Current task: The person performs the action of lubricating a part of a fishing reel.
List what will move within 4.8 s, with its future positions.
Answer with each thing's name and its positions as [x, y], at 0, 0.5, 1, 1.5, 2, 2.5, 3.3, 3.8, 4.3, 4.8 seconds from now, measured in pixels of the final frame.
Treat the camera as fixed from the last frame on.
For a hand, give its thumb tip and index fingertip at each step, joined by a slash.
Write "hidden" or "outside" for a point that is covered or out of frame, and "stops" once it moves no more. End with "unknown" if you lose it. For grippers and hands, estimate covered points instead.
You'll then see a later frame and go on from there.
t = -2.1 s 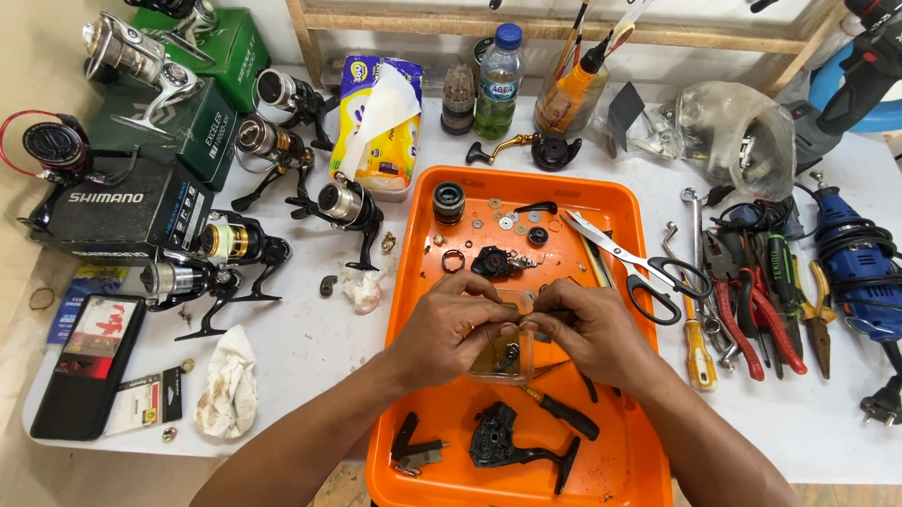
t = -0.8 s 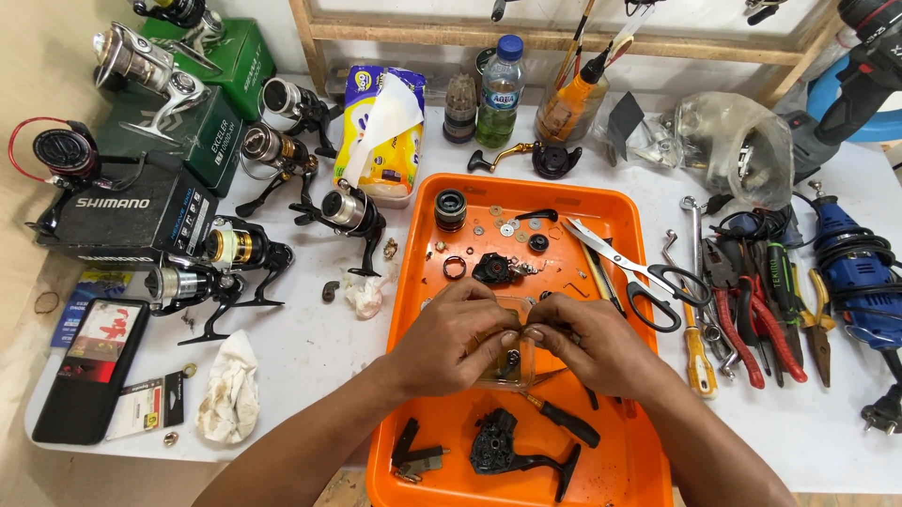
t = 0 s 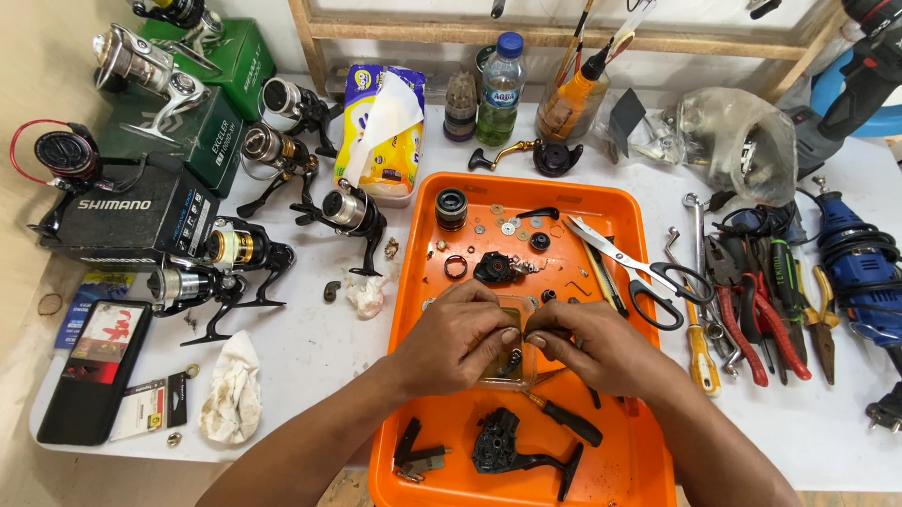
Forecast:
small metal reel bearing: [518, 328] [518, 327] [518, 323] [520, 339] [519, 348] [514, 323] [518, 342] [519, 323] hidden hidden
left hand: [514, 333]/[511, 340] [514, 334]/[520, 325] [509, 326]/[514, 322] [515, 336]/[513, 341] [518, 344]/[516, 350] [505, 324]/[508, 323] [514, 340]/[513, 344] [510, 321]/[513, 323] [518, 330]/[514, 333] [517, 330]/[516, 326]
right hand: [536, 330]/[521, 332] [533, 326]/[524, 331] [533, 326]/[520, 299] [537, 337]/[528, 338] [528, 342]/[522, 347] [546, 326]/[533, 317] [531, 338]/[528, 346] [541, 318]/[539, 337] [530, 324]/[534, 348] [539, 319]/[535, 338]

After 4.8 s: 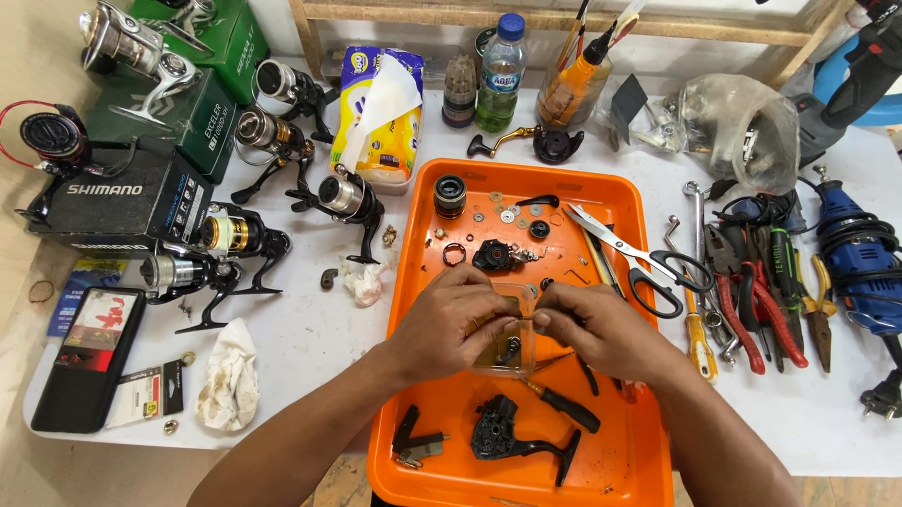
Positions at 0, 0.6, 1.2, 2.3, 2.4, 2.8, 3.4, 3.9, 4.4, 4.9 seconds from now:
right hand: [539, 309]/[535, 328] [530, 312]/[523, 339] [558, 306]/[550, 320] [538, 324]/[536, 344] [537, 324]/[534, 343] [561, 308]/[546, 296] [528, 316]/[529, 337] [534, 313]/[525, 326] [528, 321]/[515, 308] [565, 309]/[536, 299]

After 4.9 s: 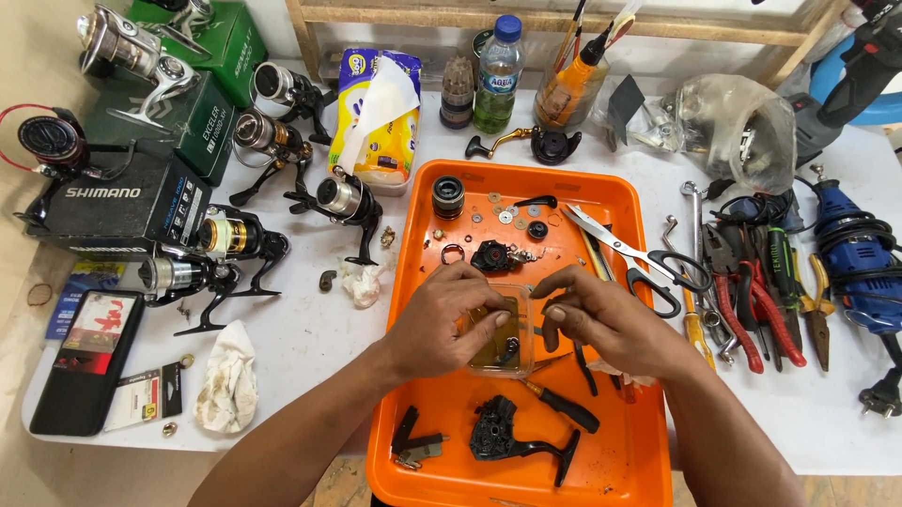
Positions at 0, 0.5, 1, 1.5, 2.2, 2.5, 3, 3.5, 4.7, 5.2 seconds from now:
small metal reel bearing: [510, 311] hidden hidden hidden hidden hidden hidden hidden [518, 331] hidden
right hand: [564, 307]/[535, 297] [527, 322]/[519, 342] [526, 323]/[520, 341] [530, 326]/[522, 341] [554, 318]/[534, 305] [527, 323]/[520, 333] [536, 316]/[525, 329] [544, 325]/[533, 316] [525, 330]/[527, 344] [546, 318]/[519, 294]

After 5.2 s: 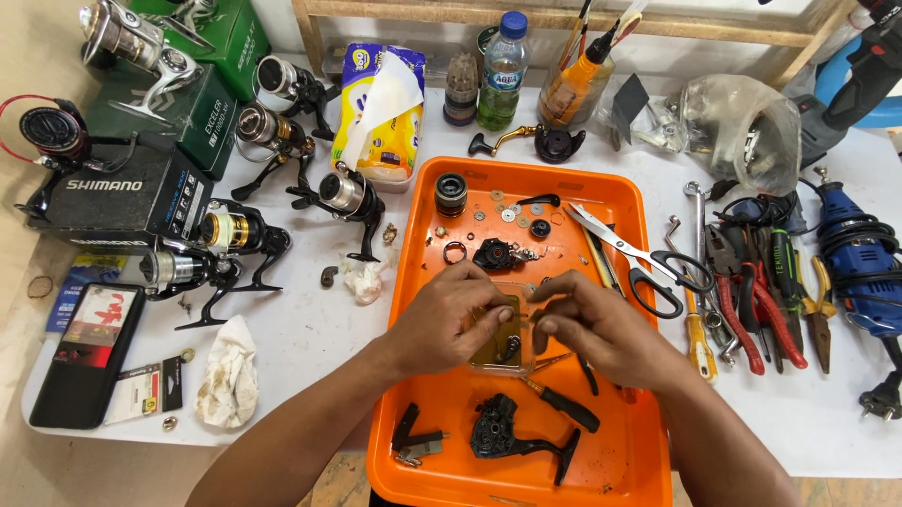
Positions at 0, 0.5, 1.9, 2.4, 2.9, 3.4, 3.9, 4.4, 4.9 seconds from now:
small metal reel bearing: hidden hidden [519, 338] [519, 333] [519, 328] [523, 331] [519, 309] [522, 316] [524, 323]
left hand: [500, 313]/[501, 315] [512, 328]/[508, 330] [518, 331]/[513, 332] [513, 319]/[513, 317] [515, 326]/[510, 328] [517, 335]/[514, 324] [512, 312]/[518, 307] [516, 324]/[523, 321] [513, 327]/[527, 315]
right hand: [546, 318]/[520, 293] [531, 328]/[515, 348] [524, 335]/[525, 350] [540, 331]/[541, 338] [528, 324]/[522, 328] [534, 330]/[528, 335] [535, 320]/[533, 324] [528, 321]/[536, 324] [533, 314]/[544, 315]

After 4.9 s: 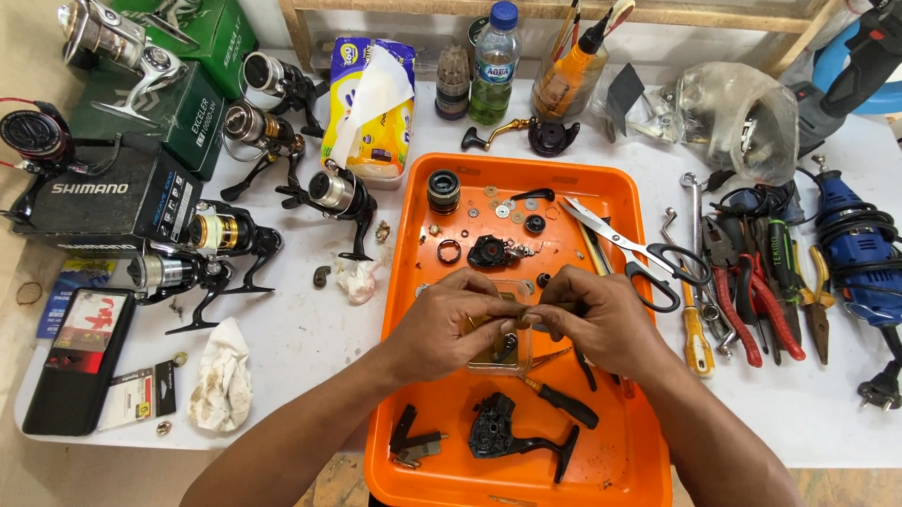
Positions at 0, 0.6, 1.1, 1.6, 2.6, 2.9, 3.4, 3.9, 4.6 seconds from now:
right hand: [526, 311]/[538, 312] [527, 319]/[541, 317] [522, 330]/[538, 323] [525, 329]/[540, 325] [530, 324]/[547, 319] [536, 318]/[548, 316] [534, 320]/[546, 320] [532, 324]/[544, 321] [538, 329]/[552, 326]

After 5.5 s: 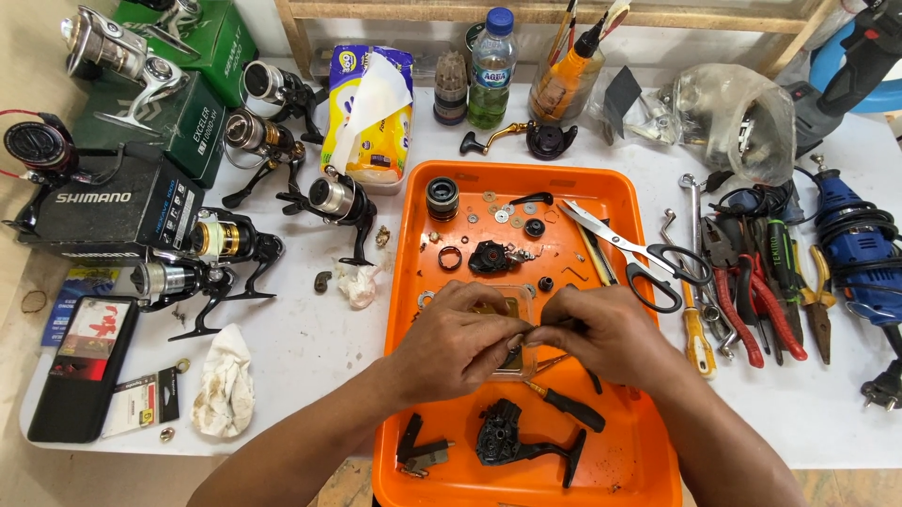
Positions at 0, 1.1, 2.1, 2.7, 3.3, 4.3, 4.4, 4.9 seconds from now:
thin metal pick tool: [527, 338] hidden hidden [530, 326] [536, 314] [528, 321] [528, 322] hidden
left hand: [514, 339]/[523, 335] [512, 336]/[525, 325] [517, 336]/[518, 331] [518, 333]/[522, 331] [512, 316]/[515, 315] [509, 322]/[517, 323] stops
right hand: [529, 332]/[542, 327] [536, 324]/[532, 318] [527, 321]/[538, 323] [534, 315]/[542, 320] [547, 307]/[548, 313] [524, 315]/[537, 328] [533, 310]/[544, 322] [525, 318]/[538, 332]

